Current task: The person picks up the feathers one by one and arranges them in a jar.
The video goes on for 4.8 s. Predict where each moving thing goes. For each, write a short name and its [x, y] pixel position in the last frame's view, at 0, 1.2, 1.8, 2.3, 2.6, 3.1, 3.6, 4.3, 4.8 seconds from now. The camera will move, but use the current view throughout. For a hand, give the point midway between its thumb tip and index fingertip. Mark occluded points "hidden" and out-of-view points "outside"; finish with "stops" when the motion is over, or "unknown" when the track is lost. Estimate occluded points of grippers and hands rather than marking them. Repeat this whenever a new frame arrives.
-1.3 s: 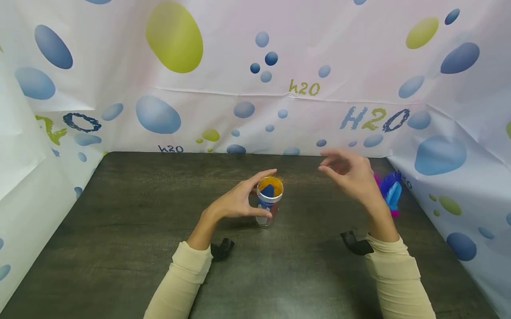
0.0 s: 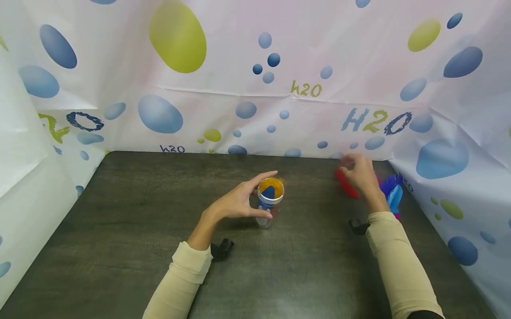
red feather: [347, 184] [347, 184] [345, 184] [346, 184] [347, 183] [346, 180] [346, 178] [343, 175] [339, 177]
right hand: [342, 164] [340, 171] [341, 172] [341, 171] [342, 169] [343, 162] [348, 158] [347, 154] [348, 152]

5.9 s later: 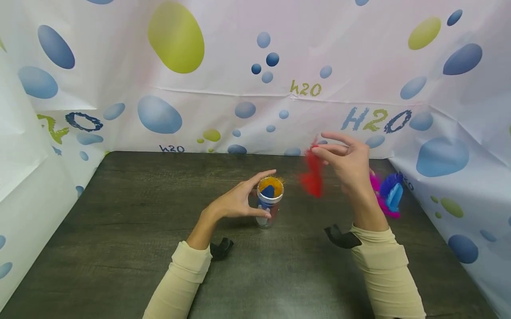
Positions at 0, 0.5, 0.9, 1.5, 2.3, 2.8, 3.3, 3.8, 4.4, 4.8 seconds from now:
red feather: [313, 174] [296, 174] [277, 170] [269, 171] [274, 174] [283, 170] [278, 172] [279, 180] [271, 185] [275, 183]
right hand: [317, 139] [296, 137] [283, 136] [279, 137] [291, 142] [302, 141] [296, 145] [296, 156] [283, 167] [285, 163]

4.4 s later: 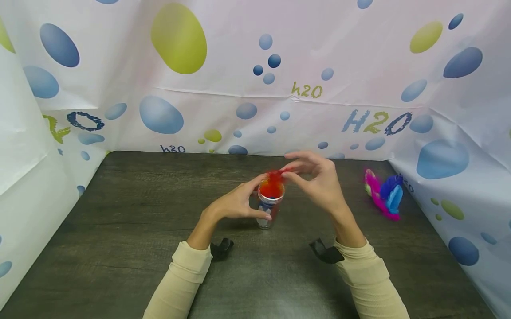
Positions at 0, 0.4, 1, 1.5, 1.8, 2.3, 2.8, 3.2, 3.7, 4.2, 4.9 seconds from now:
right hand: [285, 166] [287, 163] [276, 170] [278, 167] [274, 170] [279, 166] [307, 161] [358, 149] [388, 161] [403, 171] [406, 187]

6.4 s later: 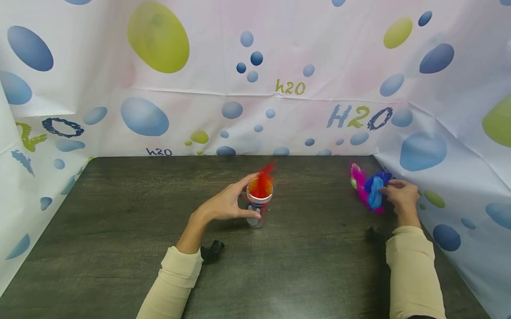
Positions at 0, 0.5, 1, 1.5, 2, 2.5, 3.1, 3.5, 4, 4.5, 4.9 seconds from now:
light blue feather: [375, 194] [379, 193] [380, 191] [385, 179] [376, 170] [364, 160] [334, 163] [317, 164] [299, 162] [278, 166] [271, 173]
right hand: [384, 187] [386, 182] [387, 176] [391, 162] [388, 150] [377, 145] [353, 142] [337, 139] [319, 133] [296, 137] [285, 146]

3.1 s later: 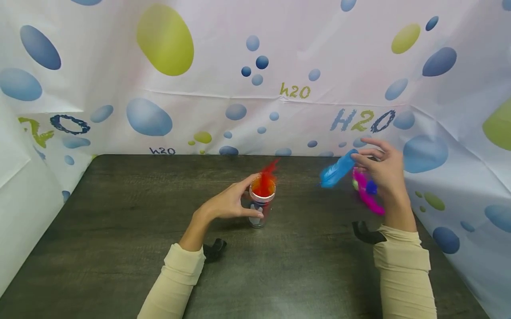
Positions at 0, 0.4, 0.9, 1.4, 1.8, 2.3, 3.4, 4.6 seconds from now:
light blue feather: [338, 170] [321, 171] [303, 167] [283, 170] [275, 177] [272, 177] [263, 187] [261, 189]
right hand: [356, 147] [340, 144] [323, 138] [299, 141] [289, 150] [285, 149] [262, 168] [273, 165]

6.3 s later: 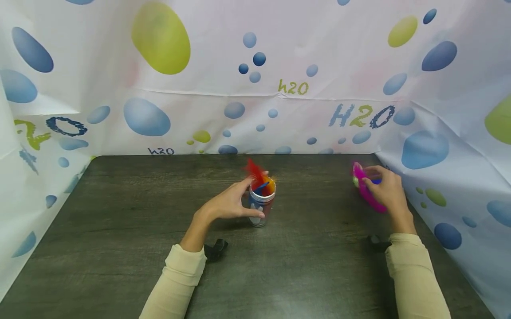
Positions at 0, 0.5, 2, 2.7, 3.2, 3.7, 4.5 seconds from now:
dark blue feather: [376, 182] [376, 182] [375, 175] [371, 173] [372, 172] [377, 169] [368, 164]
right hand: [366, 174] [374, 172] [381, 176] [377, 174] [382, 162] [386, 155] [379, 142]

